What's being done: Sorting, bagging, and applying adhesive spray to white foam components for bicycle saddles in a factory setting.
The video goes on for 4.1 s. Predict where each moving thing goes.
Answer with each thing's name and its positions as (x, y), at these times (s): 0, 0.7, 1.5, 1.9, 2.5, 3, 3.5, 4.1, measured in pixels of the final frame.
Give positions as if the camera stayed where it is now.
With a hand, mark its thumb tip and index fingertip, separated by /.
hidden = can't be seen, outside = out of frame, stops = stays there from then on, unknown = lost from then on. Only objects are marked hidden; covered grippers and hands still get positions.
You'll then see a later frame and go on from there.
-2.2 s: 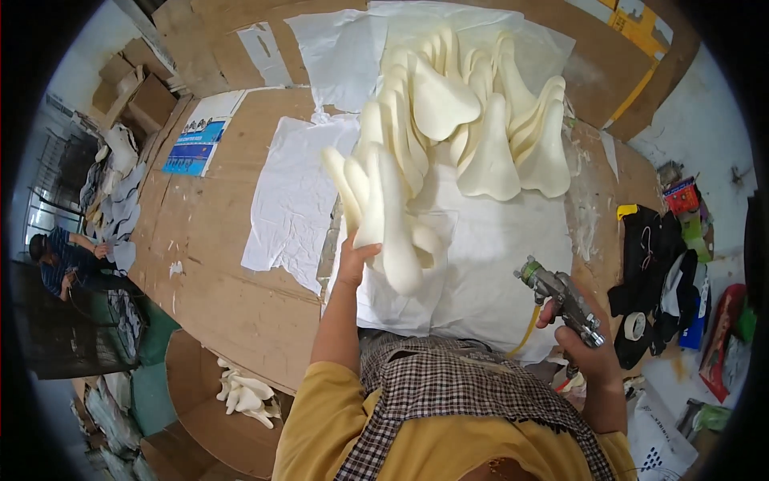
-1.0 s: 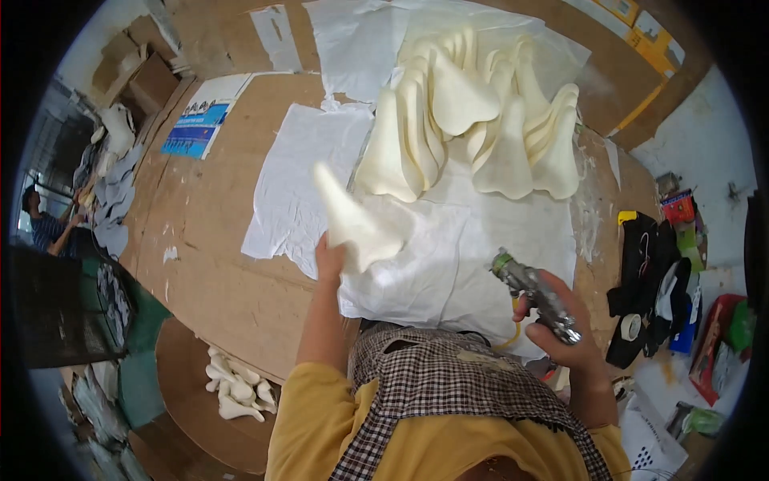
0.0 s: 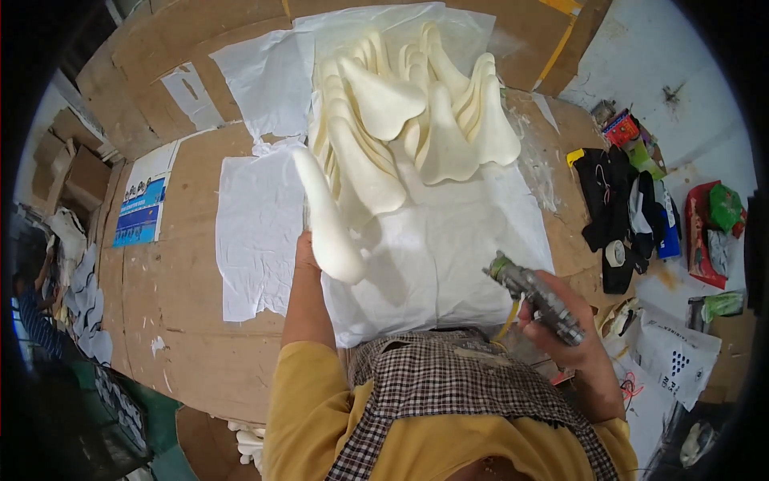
metal spray gun: (536, 296) (522, 291) (519, 224) (522, 207) (585, 253) (550, 276) (504, 256) (488, 227)
white foam saddle pad: (329, 222) (291, 245) (240, 267) stops
white foam saddle pad: hidden hidden (325, 192) (287, 211) stops
white foam saddle pad: (382, 101) (382, 101) (382, 101) (382, 101) (381, 100) (456, 135) (317, 169) (245, 257)
left hand: (324, 233)/(330, 218) (279, 264)/(275, 254) (302, 215)/(299, 208) (287, 190)/(286, 184) (359, 115)/(355, 118) (428, 136)/(422, 139) (294, 201)/(301, 195) (232, 278)/(234, 278)
right hand: (526, 330)/(530, 277) (515, 321)/(514, 276) (512, 270)/(530, 220) (515, 254)/(533, 206) (556, 295)/(571, 262) (523, 305)/(540, 273) (497, 294)/(504, 257) (489, 277)/(503, 229)

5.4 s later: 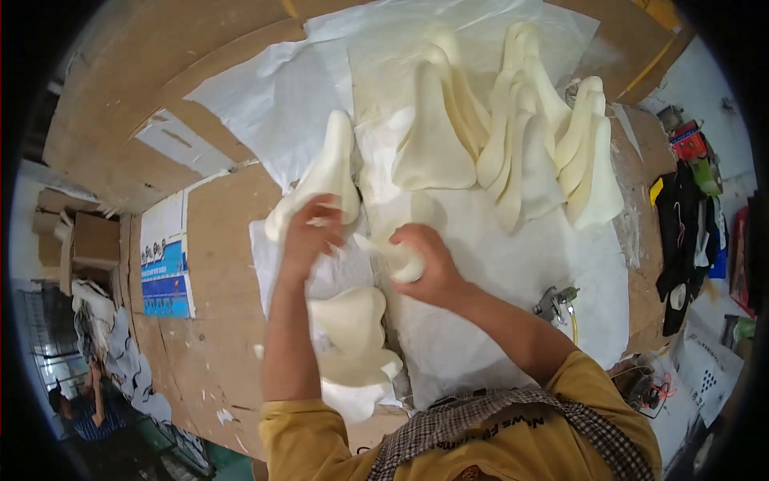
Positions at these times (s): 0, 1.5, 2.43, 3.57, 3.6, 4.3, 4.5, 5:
metal spray gun: (555, 305) (555, 305) (549, 314) (619, 449) (618, 453) (609, 460) (603, 452) (598, 447)
nested stack of foam saddle pads: (324, 180) (343, 191) (486, 291) (479, 299) (475, 299) (456, 271) (469, 286) (394, 311)
white foam saddle pad: (394, 255) (480, 202) stops
left hand: (328, 221)/(325, 199) (347, 244)/(317, 241) (458, 333)/(447, 314) (467, 317)/(455, 299) (464, 318)/(451, 300) (400, 289)/(398, 275) (444, 298)/(431, 284) (380, 334)/(364, 300)
right hand: (396, 279)/(396, 229) (339, 209)/(366, 186) (538, 327)/(555, 302) (598, 457)/(619, 426) (599, 461)/(621, 428) (592, 467)/(614, 438) (588, 460)/(609, 430) (585, 459)/(603, 424)

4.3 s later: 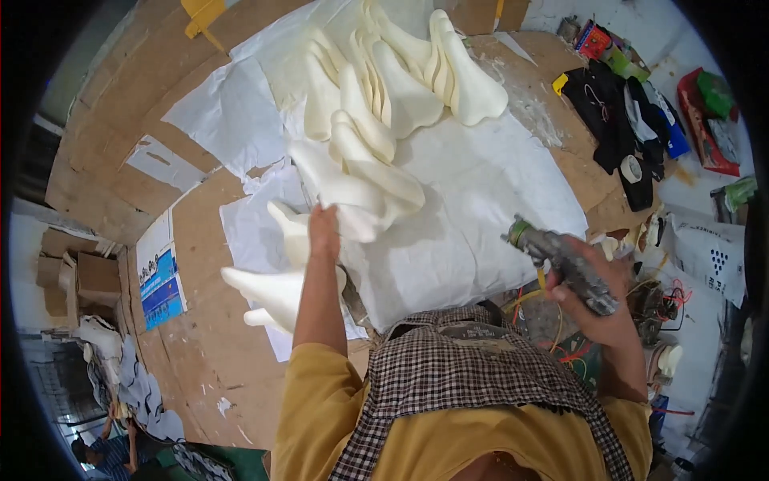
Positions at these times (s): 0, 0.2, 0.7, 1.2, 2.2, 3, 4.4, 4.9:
metal spray gun: (562, 262) (555, 265) (542, 258) (549, 237) (562, 196) (512, 174) (507, 178) (507, 178)
nested stack of foam saddle pads: (373, 180) (384, 187) (310, 197) (270, 204) (339, 142) (293, 229) (310, 360) (292, 412)
white foam saddle pad: (274, 320) (274, 320) (274, 320) (274, 320) (274, 320) hidden (310, 284) (301, 355)
white foam saddle pad: (294, 232) (294, 232) (294, 232) (294, 232) (294, 232) hidden (288, 235) (275, 275)
white foam saddle pad: (276, 292) (276, 292) (276, 292) (276, 292) (276, 292) hidden (272, 277) (249, 347)
left hand: (333, 207)/(332, 200) (372, 207)/(358, 198) (306, 221)/(297, 207) (271, 223)/(271, 211) (331, 168)/(332, 154) (272, 256)/(281, 241) (327, 379)/(322, 374) (325, 408)/(314, 406)
right hand: (554, 292)/(556, 240) (548, 291)/(552, 243) (537, 283)/(537, 236) (542, 264)/(545, 210) (553, 210)/(555, 165) (517, 186)/(518, 153) (291, 239)/(288, 228) (291, 296)/(289, 297)

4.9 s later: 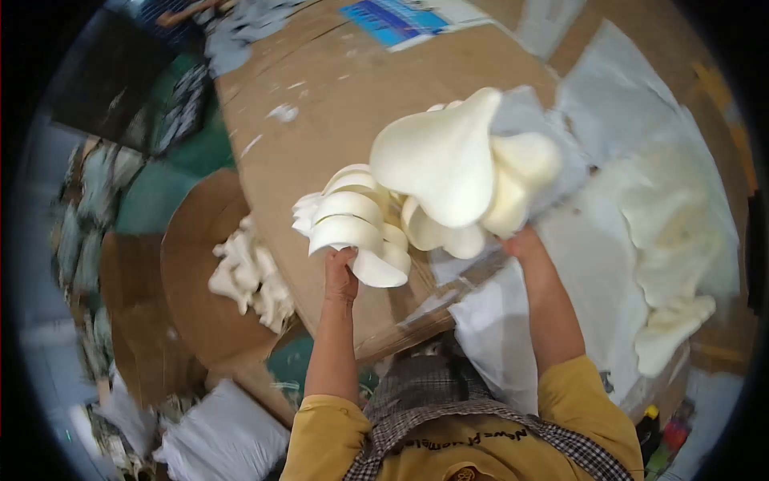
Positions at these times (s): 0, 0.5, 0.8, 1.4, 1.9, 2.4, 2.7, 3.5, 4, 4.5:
metal spray gun: (595, 385) (595, 385) (595, 385) (601, 412) (654, 396) (688, 377) (669, 378) (646, 418) (641, 431) (623, 442)
nested stack of foam saddle pads: (351, 226) (201, 261) (201, 261) hidden hidden hidden hidden hidden hidden hidden
white foam saddle pad: (650, 204) (650, 204) (650, 204) (650, 204) (641, 204) (642, 205) (640, 204) (622, 275) stops
white foam saddle pad: hidden hidden hidden hidden hidden hidden (659, 209) (656, 202) (670, 178) (611, 293)
left hand: (344, 251)/(337, 233) (190, 312)/(194, 307) (284, 262)/(287, 263) (619, 187)/(614, 177) (655, 184)/(641, 173) (612, 196)/(619, 183) (602, 188)/(606, 179) (624, 187)/(629, 170) (636, 161)/(632, 155) (582, 262)/(574, 258)
right hand: (491, 197)/(479, 189) (276, 257)/(275, 225) (546, 326)/(561, 316) (587, 415)/(608, 407) (642, 407)/(652, 391) (677, 384)/(685, 373) (656, 386)/(666, 372) (633, 423)/(643, 416) (628, 437)/(640, 426) (612, 448)/(625, 433)

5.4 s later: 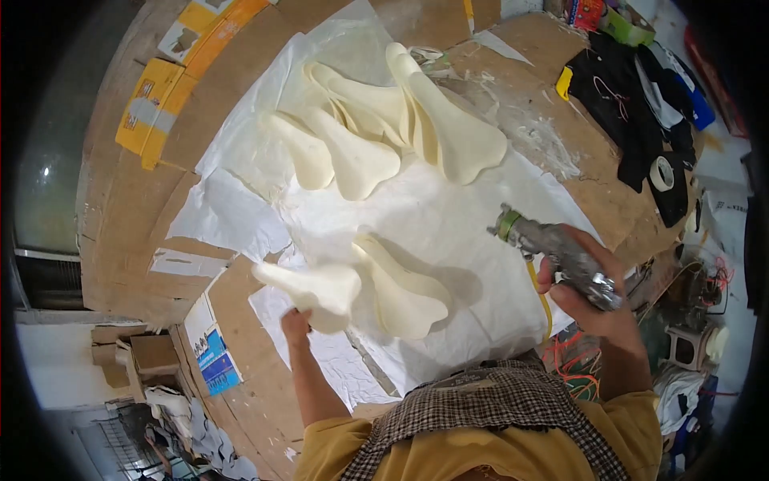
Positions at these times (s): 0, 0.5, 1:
metal spray gun: (558, 254) (546, 253) (476, 218)
white foam saddle pad: (315, 291) (344, 299) (344, 299)
white foam saddle pad: (304, 152) (303, 153) (262, 228)
left hand: (309, 309)/(310, 309) (335, 190)/(319, 189) (283, 251)/(277, 237)
right hand: (549, 294)/(548, 236) (534, 296)/(538, 233) (473, 261)/(471, 201)

